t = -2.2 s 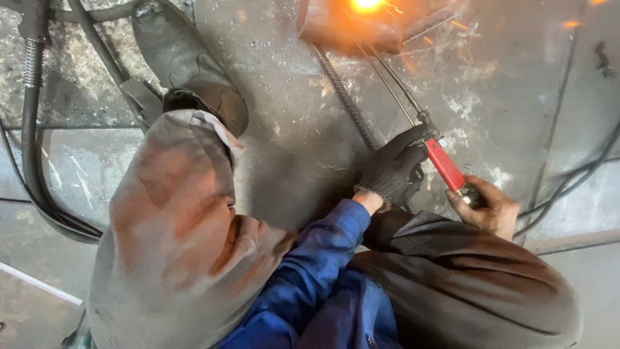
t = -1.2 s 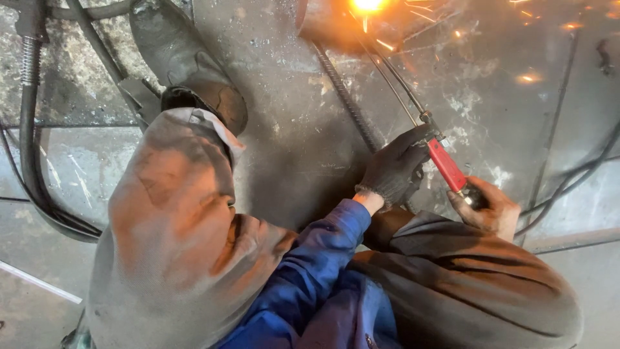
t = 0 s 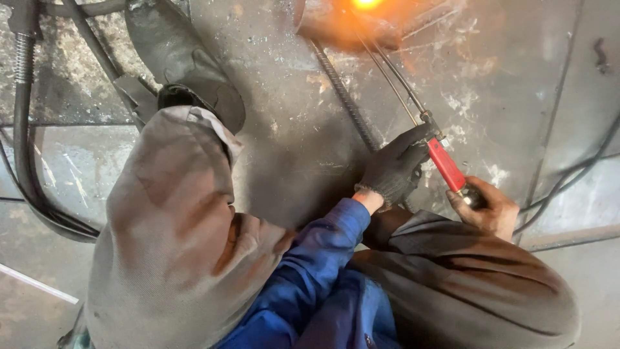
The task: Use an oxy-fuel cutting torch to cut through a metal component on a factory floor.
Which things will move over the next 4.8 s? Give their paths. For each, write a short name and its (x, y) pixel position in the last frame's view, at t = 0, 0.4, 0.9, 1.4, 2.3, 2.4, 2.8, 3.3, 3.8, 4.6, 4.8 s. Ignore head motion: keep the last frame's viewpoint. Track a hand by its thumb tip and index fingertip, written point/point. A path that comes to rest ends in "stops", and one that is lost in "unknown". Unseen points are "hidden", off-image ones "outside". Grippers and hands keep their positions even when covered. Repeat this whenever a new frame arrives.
left hand: (420, 153)/(429, 132) (420, 152)/(430, 134) (418, 153)/(428, 133) (419, 155)/(428, 135) (420, 154)/(429, 136) (420, 154)/(428, 137) (418, 162)/(430, 138) (424, 162)/(434, 137) (414, 167)/(433, 142) (424, 157)/(433, 138) (423, 157)/(432, 138)

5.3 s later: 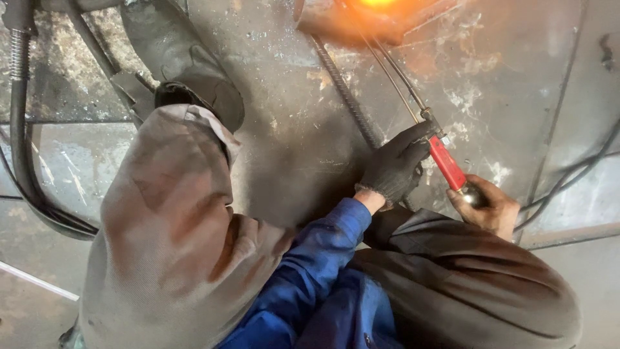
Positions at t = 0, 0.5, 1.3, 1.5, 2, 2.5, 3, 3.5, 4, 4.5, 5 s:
red-handled cutting torch: (426, 112) (427, 114) (425, 114) (426, 114) (425, 114) (426, 115) (425, 114) (421, 115) (419, 116) (418, 117) (411, 118)
left hand: (421, 149)/(430, 130) (422, 150)/(430, 130) (422, 152)/(429, 132) (421, 150)/(429, 131) (420, 150)/(428, 131) (420, 150)/(428, 131) (417, 151)/(427, 130) (416, 150)/(424, 130) (414, 152)/(423, 132) (415, 150)/(421, 132) (409, 156)/(418, 133)
right hand: (452, 195)/(468, 175) (451, 193)/(465, 175) (450, 195)/(463, 176) (450, 194)/(464, 174) (451, 193)/(463, 175) (450, 193)/(463, 175) (449, 195)/(464, 176) (445, 195)/(458, 176) (443, 196)/(457, 176) (439, 196)/(453, 177) (436, 198)/(448, 180)

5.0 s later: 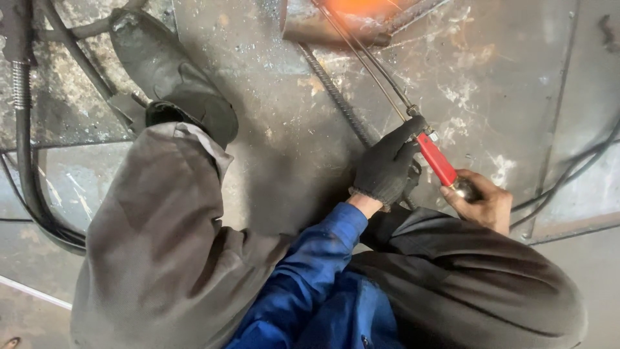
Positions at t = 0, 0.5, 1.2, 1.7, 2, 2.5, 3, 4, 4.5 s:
red-handled cutting torch: (413, 111) (412, 113) (417, 104) (409, 94) (407, 107) (404, 108) (403, 107) stops
left hand: (410, 149)/(419, 125) (412, 151)/(415, 122) (425, 157)/(423, 118) (428, 133)/(429, 103) (432, 133)/(437, 102) (431, 133)/(433, 103) (432, 132)/(437, 102) (430, 135)/(435, 107) (426, 136)/(429, 110)
right hand: (445, 190)/(458, 172) (442, 194)/(455, 174) (474, 190)/(480, 168) (458, 191)/(464, 159) (453, 204)/(463, 175) (449, 207)/(458, 178) (449, 206)/(452, 178) (444, 209)/(448, 182) (442, 210)/(446, 184)

